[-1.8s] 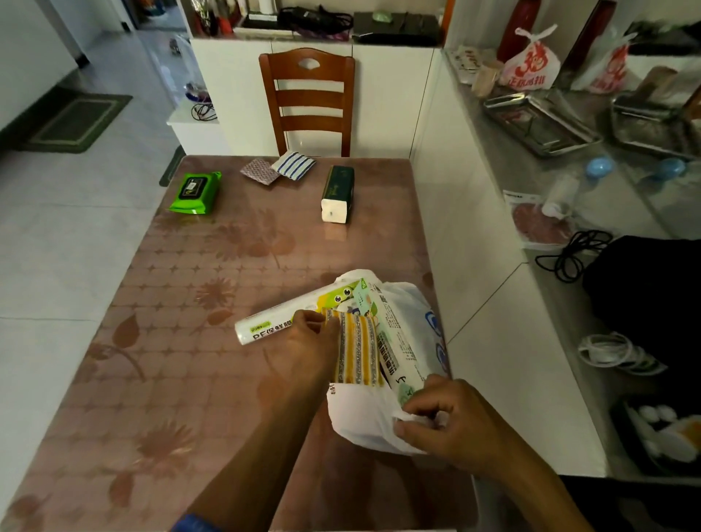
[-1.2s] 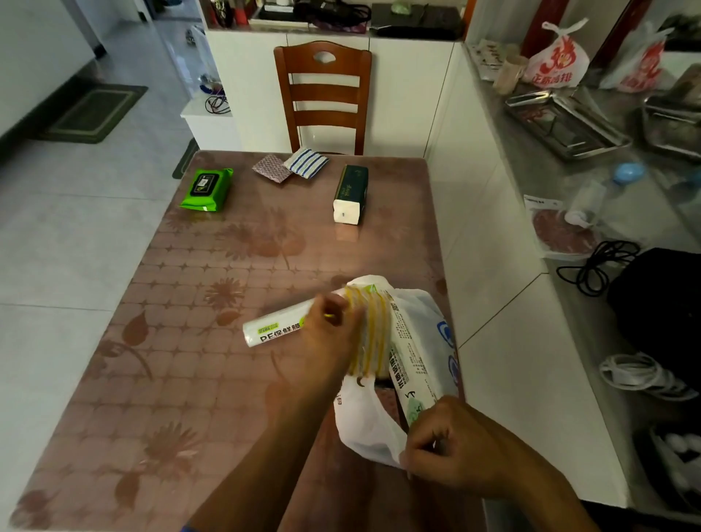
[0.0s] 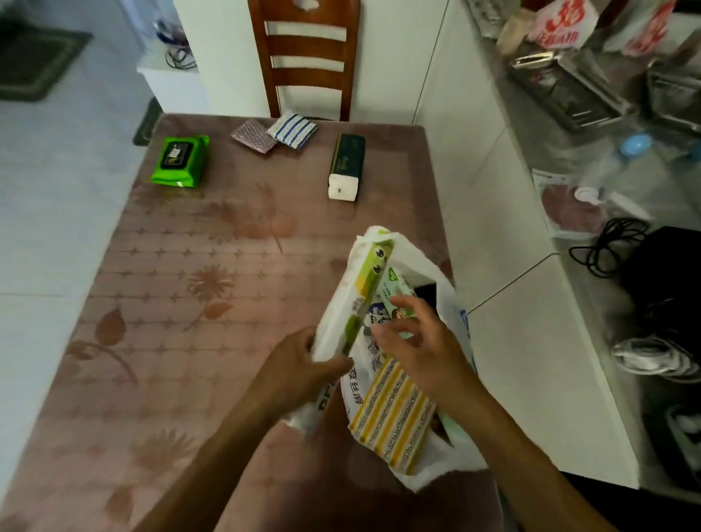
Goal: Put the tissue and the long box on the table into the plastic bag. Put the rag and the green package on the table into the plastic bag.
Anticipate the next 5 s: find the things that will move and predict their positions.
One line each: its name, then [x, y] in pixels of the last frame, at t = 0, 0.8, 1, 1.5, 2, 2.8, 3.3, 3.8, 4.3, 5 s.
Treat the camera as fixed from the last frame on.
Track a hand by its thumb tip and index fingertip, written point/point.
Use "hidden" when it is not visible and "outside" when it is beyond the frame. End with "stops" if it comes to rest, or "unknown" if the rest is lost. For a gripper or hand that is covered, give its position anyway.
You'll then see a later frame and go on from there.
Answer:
white plastic bag: [411, 367] [414, 361] [416, 360] [409, 349] [407, 352] [425, 369] [405, 359] stops
yellow striped sponge cloth: [392, 415] [392, 415] [392, 415] [391, 417] [423, 393] [428, 410] hidden hidden hidden hidden
roll of cling film: [345, 327] [476, 420] [452, 388] [410, 341] stops
blue striped sponge cloth: [292, 129] [292, 129] [292, 129] [292, 129] [292, 129] [292, 129] [292, 129] [292, 129] [291, 126] [250, 118]
left hand: [354, 361]/[340, 346] [390, 353]/[368, 360] [384, 359]/[378, 369] [394, 435]/[377, 418] [451, 450]/[433, 407] [445, 438]/[436, 364] [206, 194]/[195, 159] [241, 188]/[230, 173] [246, 202]/[236, 185] [245, 201]/[236, 183]
right hand: [374, 326]/[386, 300] [456, 398]/[443, 368] [436, 378]/[431, 343] [386, 347]/[403, 312] [415, 395]/[409, 361] [417, 308]/[418, 318] [249, 172]/[263, 148] [236, 153]/[254, 120] [269, 139]/[275, 125] [245, 127]/[253, 110]

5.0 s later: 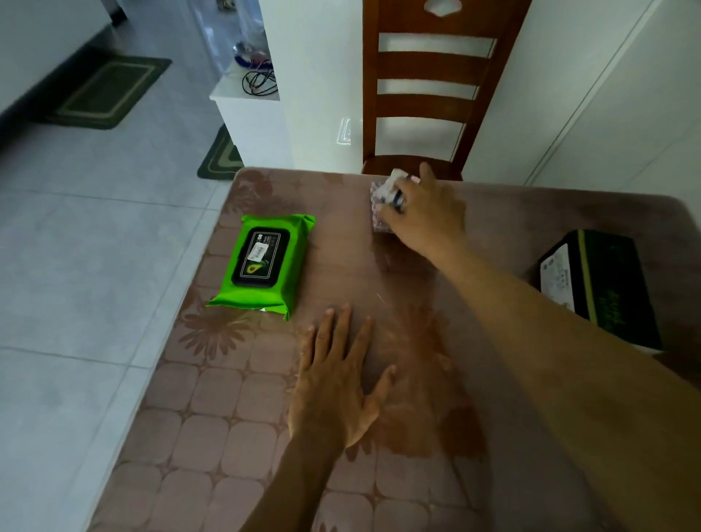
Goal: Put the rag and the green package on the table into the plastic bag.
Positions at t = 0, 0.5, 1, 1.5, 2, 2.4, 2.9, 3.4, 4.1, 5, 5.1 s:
blue striped sponge cloth: [396, 191] [400, 271] hidden hidden hidden hidden hidden hidden hidden hidden hidden
pink speckled sponge cloth: [380, 208] [365, 281] outside outside outside outside stops
green wet wipes pack: [265, 264] [265, 264] [265, 264] [265, 264] [265, 264] [265, 264] [265, 264] [288, 266] outside hidden hidden
left hand: [391, 364]/[368, 315] [373, 356]/[361, 317] outside unknown
right hand: [387, 208]/[401, 176] [398, 304]/[395, 281] unknown

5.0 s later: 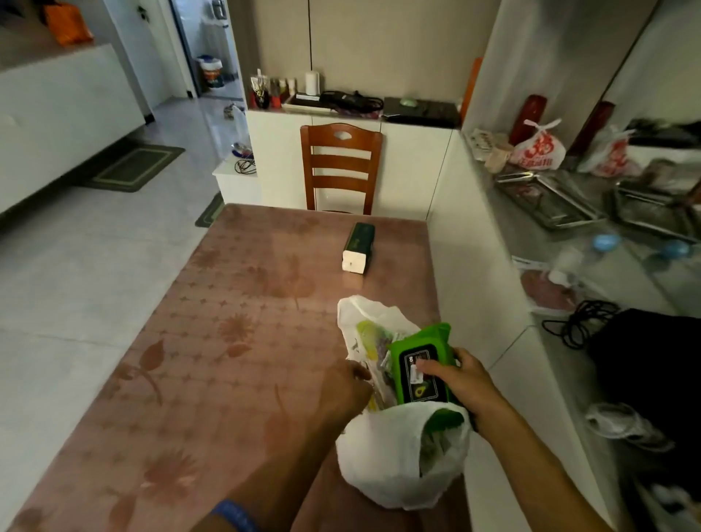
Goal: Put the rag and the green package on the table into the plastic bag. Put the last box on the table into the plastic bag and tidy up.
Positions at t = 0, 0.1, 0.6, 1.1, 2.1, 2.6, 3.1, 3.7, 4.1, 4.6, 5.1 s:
white plastic bag: [396, 422] [401, 421] [396, 417] [385, 415] [308, 325] [275, 315] [288, 307] [270, 317] [262, 328] [278, 327] [282, 320]
blue striped sponge cloth: hidden hidden [398, 339] [382, 363] [248, 299] [248, 299] [248, 299] [248, 299] [248, 299] [248, 299] hidden
green wet wipes pack: [424, 371] [424, 371] [300, 334] stops
dark green tissue pack: [358, 247] [358, 247] [358, 247] [358, 247] [358, 247] [351, 241] [367, 247] [258, 300] [235, 289] stops
left hand: [362, 388]/[370, 378] [348, 383]/[363, 377] [333, 397]/[346, 391] [357, 329]/[359, 300] [248, 233]/[248, 246] [215, 233]/[217, 245] [215, 247]/[215, 256] [202, 239]/[201, 258] [191, 259]/[201, 254] [196, 251]/[211, 245] [197, 234]/[210, 231]
right hand: [417, 369]/[430, 355] [412, 373]/[424, 354] [398, 353]/[409, 341] [390, 381]/[388, 361] [383, 316]/[384, 329] [326, 237]/[335, 236] [347, 254]/[371, 240] [277, 282]/[269, 276] [313, 305]/[344, 274] [354, 275]/[347, 283] [344, 242]/[342, 246]

